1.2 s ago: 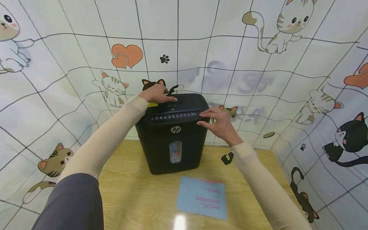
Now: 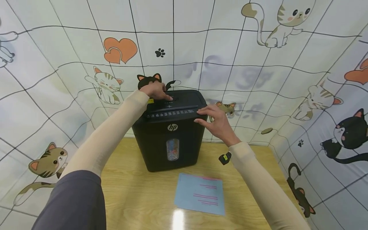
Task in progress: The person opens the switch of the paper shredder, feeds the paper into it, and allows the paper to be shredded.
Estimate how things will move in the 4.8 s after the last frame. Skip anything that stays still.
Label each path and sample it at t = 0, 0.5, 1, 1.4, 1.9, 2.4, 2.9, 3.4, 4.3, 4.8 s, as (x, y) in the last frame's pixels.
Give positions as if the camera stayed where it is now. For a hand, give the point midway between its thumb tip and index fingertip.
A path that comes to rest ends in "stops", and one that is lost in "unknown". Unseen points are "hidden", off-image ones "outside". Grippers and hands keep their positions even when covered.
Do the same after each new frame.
left hand: (170, 94) (170, 94) (170, 94) (170, 93) (173, 89) (169, 83) (167, 89) (170, 113) (177, 155) (182, 165)
right hand: (199, 117) (199, 117) (199, 118) (198, 118) (199, 118) (200, 120) (208, 117) (219, 121) (227, 145) (225, 156)

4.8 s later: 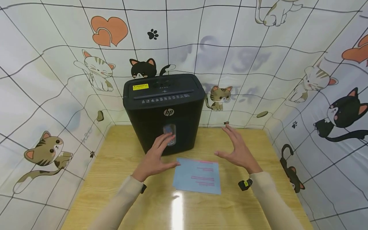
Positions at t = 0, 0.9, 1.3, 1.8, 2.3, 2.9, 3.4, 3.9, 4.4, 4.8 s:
light blue paper sheet with pink text: (197, 176) (197, 176) (197, 176) (197, 175) (197, 175) (199, 177) (200, 178) (197, 178) (195, 172) (195, 167)
left hand: (179, 151) (186, 167) (188, 172) (190, 177) (190, 178) (190, 178) (188, 173) (184, 168) (178, 168) (180, 162)
right hand: (221, 141) (214, 165) (213, 170) (211, 176) (210, 176) (213, 172) (217, 174) (214, 169) (214, 167) (214, 163)

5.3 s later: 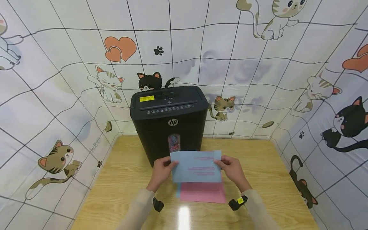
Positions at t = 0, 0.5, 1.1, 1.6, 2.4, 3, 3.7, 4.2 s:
light blue paper sheet with pink text: (196, 166) (194, 158) (190, 148) (187, 139) (181, 122) (177, 105) (168, 87) (167, 88)
left hand: (178, 165) (176, 155) (171, 146) (167, 139) (157, 124) (150, 106) (146, 87) (146, 87)
right hand: (218, 163) (215, 153) (212, 143) (211, 134) (208, 117) (205, 97) (194, 79) (191, 81)

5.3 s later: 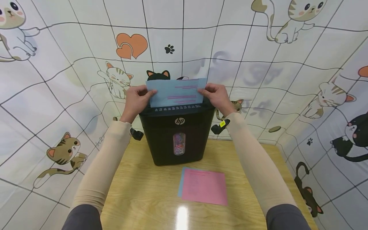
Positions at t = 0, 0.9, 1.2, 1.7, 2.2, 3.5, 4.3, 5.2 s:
light blue paper sheet with pink text: (177, 93) (176, 93) (177, 93) (177, 93) (176, 94) (176, 102) hidden hidden
left hand: (153, 95) (153, 95) (155, 95) (158, 92) (157, 93) (157, 92) (158, 95) (169, 118)
right hand: (200, 90) (199, 90) (201, 90) (200, 90) (200, 91) (201, 92) (206, 95) (226, 114)

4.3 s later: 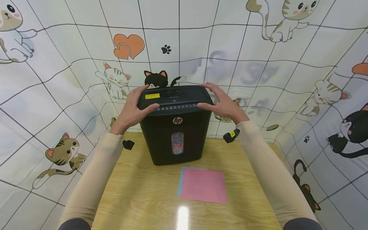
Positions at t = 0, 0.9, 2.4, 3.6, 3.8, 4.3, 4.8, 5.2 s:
left hand: (155, 95) (166, 117) (189, 157) (196, 181) (197, 183) (197, 188) stops
right hand: (203, 94) (222, 112) (224, 151) (215, 180) (215, 184) (214, 188) stops

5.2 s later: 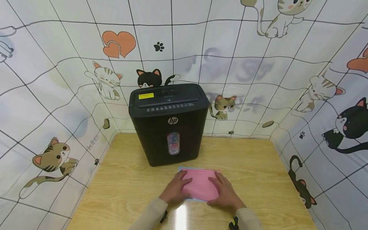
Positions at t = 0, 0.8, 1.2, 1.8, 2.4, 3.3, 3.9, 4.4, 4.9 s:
pink paper sheet: (201, 184) (202, 179) (202, 176) (202, 176) (202, 165) (196, 137) (187, 121) (181, 107) (176, 93)
left hand: (195, 187) (195, 185) (192, 179) (188, 170) (187, 157) (180, 135) (170, 121) (163, 108) (157, 93)
right hand: (211, 190) (214, 190) (216, 180) (219, 170) (220, 163) (215, 142) (208, 136) (204, 121) (202, 99)

